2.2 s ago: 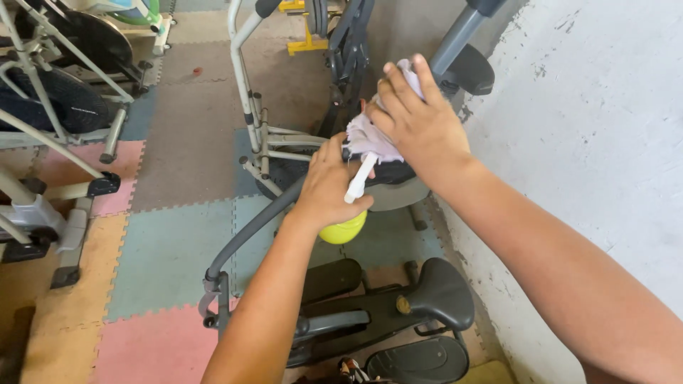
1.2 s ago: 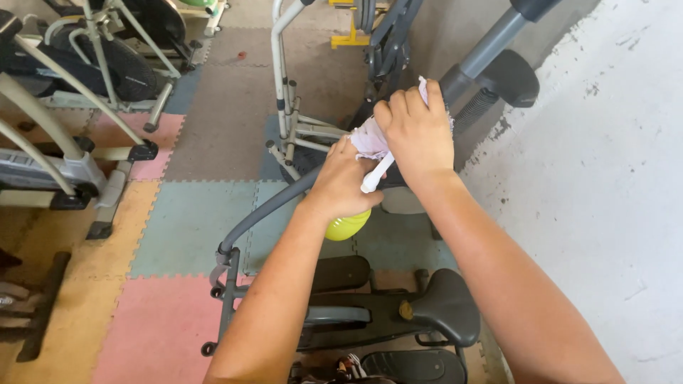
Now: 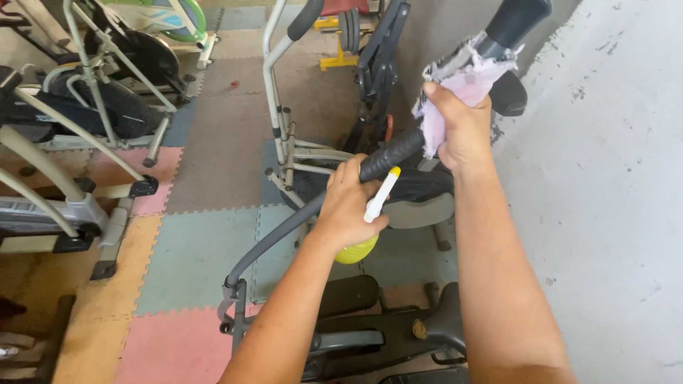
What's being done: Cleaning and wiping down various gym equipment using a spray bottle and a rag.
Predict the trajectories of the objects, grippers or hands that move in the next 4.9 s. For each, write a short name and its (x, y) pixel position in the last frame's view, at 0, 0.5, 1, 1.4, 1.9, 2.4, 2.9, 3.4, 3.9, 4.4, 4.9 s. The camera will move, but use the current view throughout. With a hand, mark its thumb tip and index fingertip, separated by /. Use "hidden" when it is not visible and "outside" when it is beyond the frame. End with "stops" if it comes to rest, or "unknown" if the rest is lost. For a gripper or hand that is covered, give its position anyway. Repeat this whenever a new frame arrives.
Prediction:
yellow spray bottle with white trigger head: (361, 235) (380, 242) (379, 236) (375, 236) (414, 209) (440, 211) (435, 205) (427, 204) (431, 206) (436, 204) (433, 211)
pale lilac rag: (461, 87) (483, 99) (471, 107) (469, 163) (486, 79) (509, 79) (505, 84) (491, 80) (495, 22) outside (495, 75)
left hand: (381, 222)/(382, 195) (400, 228)/(400, 198) (401, 223)/(399, 194) (396, 224)/(399, 202) (442, 189)/(441, 163) (463, 197)/(463, 172) (456, 194)/(459, 161) (452, 190)/(452, 155) (455, 187)/(452, 162) (457, 191)/(457, 159) (452, 195)/(452, 165)
right hand: (434, 86)/(450, 68) (486, 132)/(470, 100) (435, 115)/(441, 100) (447, 158)/(468, 141) (468, 66)/(499, 46) (494, 94)/(489, 74) (504, 101)/(495, 77) (469, 84)/(496, 69) (493, 31)/outside (534, 33)/(532, 1) (489, 72)/(481, 59)

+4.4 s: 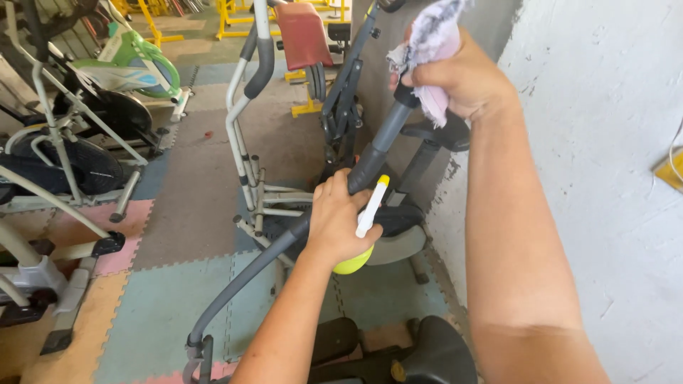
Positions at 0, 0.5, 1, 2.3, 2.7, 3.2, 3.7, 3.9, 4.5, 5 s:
yellow spray bottle with white trigger head: (356, 245) (353, 252) (364, 266) outside (387, 380) (390, 374) (385, 377) (390, 377) (386, 378) (382, 377)
pale lilac rag: (432, 48) (389, 119) (449, 244) (462, 373) (399, 352) (421, 326) (421, 323) (437, 342) outside outside
left hand: (375, 230)/(372, 198) (371, 235)/(368, 204) (379, 250)/(380, 231) outside/(386, 380) outside/(394, 362) (393, 380)/(396, 356) (388, 383)/(392, 358) (391, 383)/(398, 358) outside/(396, 360) (384, 383)/(393, 362)
right hand: (408, 80)/(400, 53) (379, 117)/(376, 104) (446, 249)/(451, 236) (458, 375)/(469, 366) (400, 373)/(391, 343) (410, 338)/(413, 321) (421, 344)/(414, 323) (431, 346)/(438, 339) (412, 383)/outside outside

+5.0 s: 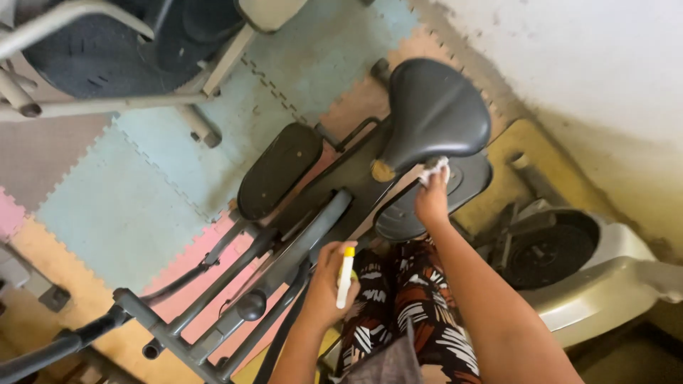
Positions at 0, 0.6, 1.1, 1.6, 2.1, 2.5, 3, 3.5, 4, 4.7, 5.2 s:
yellow spray bottle with white trigger head: (347, 277) (340, 272) (338, 275) (330, 275) (313, 289) (319, 311) (302, 302) (307, 309) (313, 303) (438, 275) (438, 276)
pale lilac rag: (434, 171) (376, 159) (373, 173) (391, 170) (334, 231) (353, 173) (322, 168) (303, 219) (362, 102) (548, 113) (455, 200)
left hand: (352, 281)/(355, 243) (346, 270)/(342, 233) (343, 275)/(339, 237) (336, 276)/(328, 240) (321, 287)/(305, 253) (325, 307)/(306, 273) (309, 307)/(289, 280) (310, 313)/(288, 289) (324, 307)/(298, 282) (449, 283)/(438, 244) (446, 282)/(440, 242)
right hand: (426, 183)/(435, 169) (384, 188)/(377, 154) (390, 200)/(367, 176) (389, 201)/(384, 175) (334, 239)/(333, 229) (373, 185)/(361, 170) (312, 184)/(302, 181) (327, 209)/(319, 213) (394, 113)/(364, 109) (571, 143)/(537, 112) (488, 229)/(470, 194)

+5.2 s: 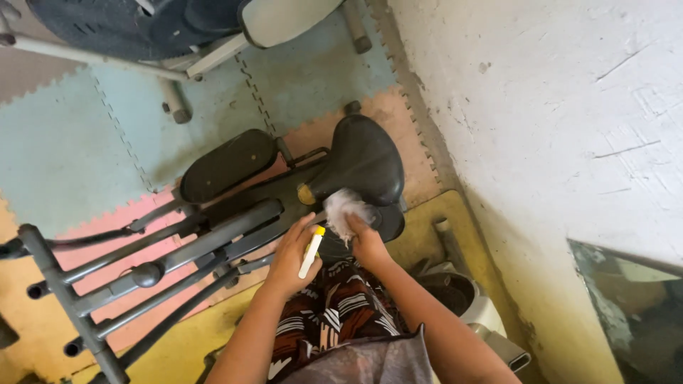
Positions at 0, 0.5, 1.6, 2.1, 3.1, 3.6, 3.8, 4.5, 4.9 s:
yellow spray bottle with white trigger head: (312, 253) (300, 261) outside outside (247, 370) outside (231, 376) (226, 339) (224, 324)
pale lilac rag: (346, 211) (421, 155) (145, 314) (308, 259) (232, 340) (288, 266) (295, 235) (283, 203) (289, 207)
left hand: (316, 258)/(318, 228) (308, 266)/(305, 230) outside/(160, 370) outside/(154, 369) (253, 380)/(238, 357) (251, 381)/(215, 364) (238, 371)/(208, 353) (238, 332)/(208, 318) (234, 319)/(206, 301)
right hand: (365, 236)/(358, 208) (402, 181)/(405, 154) (187, 322)/(145, 317) (314, 259)/(295, 249) (259, 350)/(242, 339) (297, 267)/(289, 260) (295, 234)/(287, 227) (289, 201)/(285, 192) (289, 200)/(280, 196)

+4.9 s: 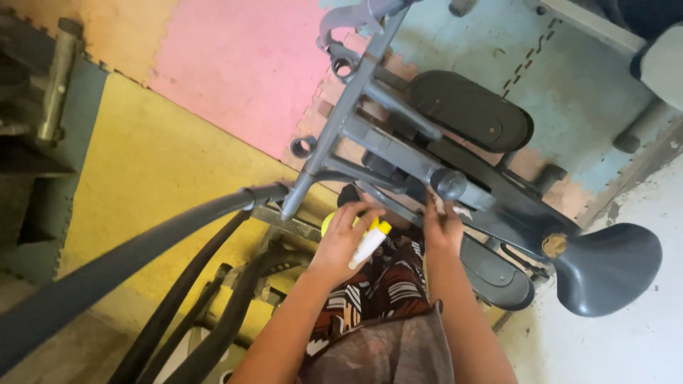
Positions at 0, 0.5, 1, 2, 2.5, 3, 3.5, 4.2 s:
yellow spray bottle with white trigger head: (361, 241) (355, 223) (360, 220) (357, 218) (359, 262) (365, 316) (346, 302) (289, 279)
pale lilac rag: (438, 203) hidden hidden (384, 154) (409, 189) (331, 274) (295, 280) (232, 261)
left hand: (369, 248)/(380, 209) (352, 227)/(367, 196) (362, 223)/(367, 190) (363, 224)/(365, 186) (363, 272)/(359, 230) (382, 321)/(368, 284) (354, 299)/(319, 259) (295, 319)/(242, 254)
right hand: (448, 201)/(444, 187) (446, 179)/(439, 171) (433, 161)/(430, 152) (432, 145)/(413, 130) (434, 196)/(425, 181) (408, 248)/(399, 216) (355, 318)/(339, 285) (303, 301)/(285, 283)

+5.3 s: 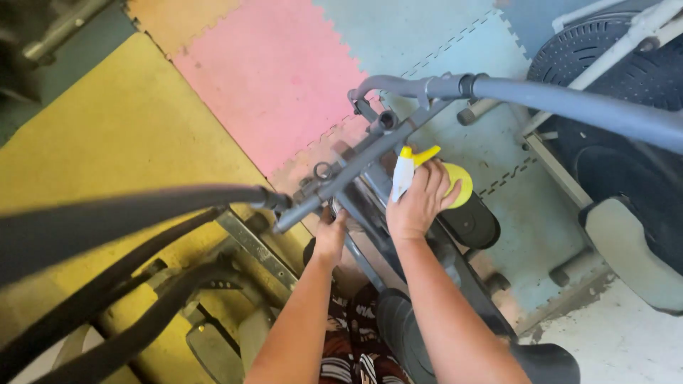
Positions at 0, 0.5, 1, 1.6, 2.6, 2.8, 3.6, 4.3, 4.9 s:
yellow spray bottle with white trigger head: (432, 179) (431, 167) (429, 168) (433, 162) (426, 160) (427, 164) (421, 157) outside outside
pale lilac rag: (334, 209) hidden hidden hidden (345, 210) (373, 244) (379, 278) (346, 336) hidden
left hand: (345, 206)/(341, 198) (352, 174)/(361, 179) (359, 187)/(364, 187) (363, 168)/(374, 162) (352, 237)/(361, 220) (382, 270)/(389, 247) (369, 274)/(380, 270) (334, 359)/(333, 337) outside
right hand: (401, 181)/(417, 164) (400, 171)/(415, 158) (399, 169)/(417, 153) (403, 165)/(419, 153) (395, 159)/(413, 146) (395, 158)/(412, 148) (397, 153)/(416, 139) outside outside

